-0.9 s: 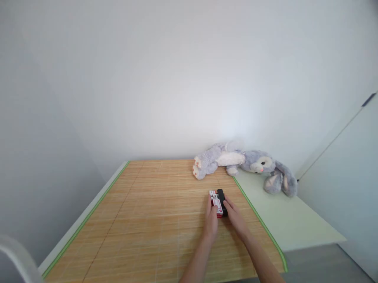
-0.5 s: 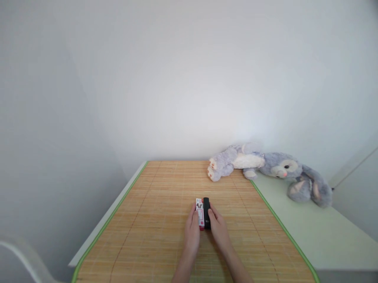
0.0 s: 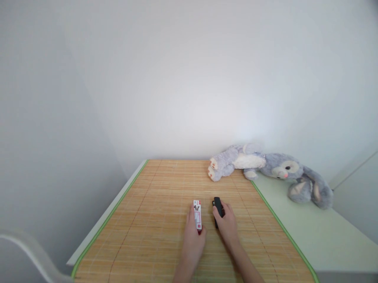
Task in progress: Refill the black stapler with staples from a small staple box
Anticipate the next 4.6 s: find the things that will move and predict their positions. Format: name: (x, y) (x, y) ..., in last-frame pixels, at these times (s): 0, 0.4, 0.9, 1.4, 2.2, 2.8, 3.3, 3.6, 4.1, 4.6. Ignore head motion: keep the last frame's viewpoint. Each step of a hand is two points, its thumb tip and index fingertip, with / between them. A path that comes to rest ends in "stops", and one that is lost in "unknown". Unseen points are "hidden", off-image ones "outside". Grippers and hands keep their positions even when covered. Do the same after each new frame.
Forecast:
black stapler: (218, 208) (219, 209) (218, 210) (218, 209) (218, 210) (199, 214) (204, 214) (207, 213) stops
small white picture box: (197, 207) (197, 207) (197, 207) (197, 207) (197, 203) (196, 199) stops
red and white staple box: hidden (173, 209) (163, 209) (168, 210) (163, 214) stops
red and white staple box: (198, 220) hidden hidden hidden (195, 228) (200, 246) (200, 246) (199, 246) (200, 232) (200, 230)
left hand: (201, 229)/(193, 206) (175, 212)/(171, 199) (166, 211)/(160, 199) (169, 212)/(169, 200) (201, 225)/(203, 210) (200, 240)/(197, 224) (197, 236)/(194, 219) (194, 246)/(191, 222) (195, 240)/(195, 229) (190, 240)/(189, 221)
right hand: (216, 207)/(217, 202) (218, 208)/(218, 202) (218, 208)/(217, 202) (217, 208)/(218, 202) (218, 208)/(220, 203) (194, 220)/(195, 211) (225, 204)/(220, 202) (233, 211)/(228, 216) (206, 227)/(208, 239) (206, 217)/(205, 215)

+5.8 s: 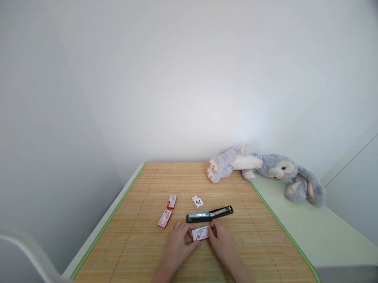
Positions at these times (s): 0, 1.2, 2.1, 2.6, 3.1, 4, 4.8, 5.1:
left hand: (198, 243)/(197, 233) (194, 239)/(196, 228) (194, 239)/(195, 232) (194, 233)/(195, 230) (190, 235)/(194, 234) (192, 239)/(193, 230) stops

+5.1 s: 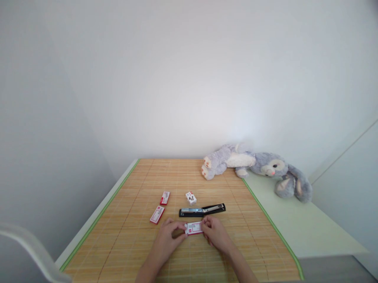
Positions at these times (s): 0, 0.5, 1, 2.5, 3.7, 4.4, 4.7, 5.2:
red and white staple box: (165, 197) (165, 197) (165, 197) (181, 223) (197, 228) (197, 228) (196, 228) (193, 229)
red and white staple box: (194, 228) (195, 228) (195, 227) (151, 202) stops
left hand: (186, 235)/(187, 231) (186, 235)/(188, 227) (188, 236)/(187, 234) (179, 228)/(181, 219) (182, 234)/(185, 225) (180, 235)/(184, 227) (185, 237)/(186, 228) (187, 234)/(181, 211)
right hand: (201, 223)/(202, 227) (200, 223)/(202, 227) (200, 223)/(202, 225) (201, 221)/(201, 229) (204, 224)/(204, 222) (204, 224)/(204, 224) (202, 224)/(202, 223) (195, 217)/(193, 211)

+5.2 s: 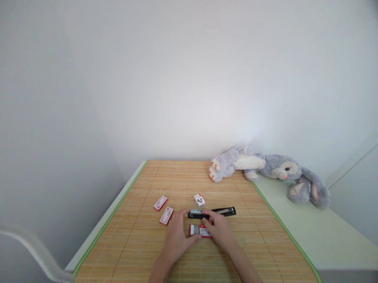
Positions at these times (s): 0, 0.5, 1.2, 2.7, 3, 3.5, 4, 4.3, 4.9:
black stapler: (211, 213) (211, 211) (211, 212) (212, 214) (206, 217) (202, 216) (214, 213) stops
red and white staple box: (203, 231) (200, 230) (196, 230) (205, 235) (205, 235) (205, 235) (181, 226) (171, 219) (160, 217)
left hand: (197, 237)/(191, 213) (195, 238)/(192, 215) (192, 237)/(193, 222) (195, 220)/(194, 213) (198, 223)/(196, 215) (196, 221)/(196, 216) (184, 228)/(179, 225) (173, 220)/(166, 209) (162, 217)/(160, 202)
right hand: (204, 219)/(202, 214) (198, 212)/(197, 212) (199, 232)/(197, 232) (231, 212)/(229, 207) (212, 211)/(212, 206) (202, 220)/(199, 214) (214, 215)/(212, 209) stops

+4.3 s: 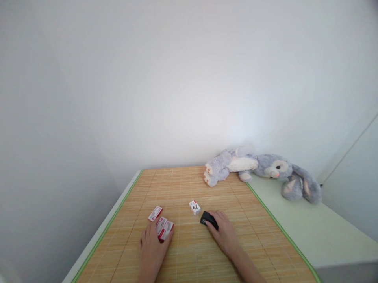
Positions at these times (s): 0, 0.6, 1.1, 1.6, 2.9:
black stapler: (209, 220) (209, 220) (212, 216) (212, 217) (177, 227)
small white picture box: (194, 208) (194, 208) (194, 208) (197, 208) (172, 218)
red and white staple box: (166, 230) (154, 230) (189, 227) hidden (170, 234)
red and white staple box: (155, 213) (157, 212) (183, 209) (191, 207) (165, 216)
left hand: (168, 232)/(161, 220) (157, 229)/(154, 213) (190, 226)/(187, 210) (197, 223)/(198, 208) (166, 239)/(170, 221)
right hand: (209, 223)/(207, 215) (209, 222)/(207, 214) (213, 217)/(212, 211) (213, 217)/(212, 211) (181, 247)/(177, 231)

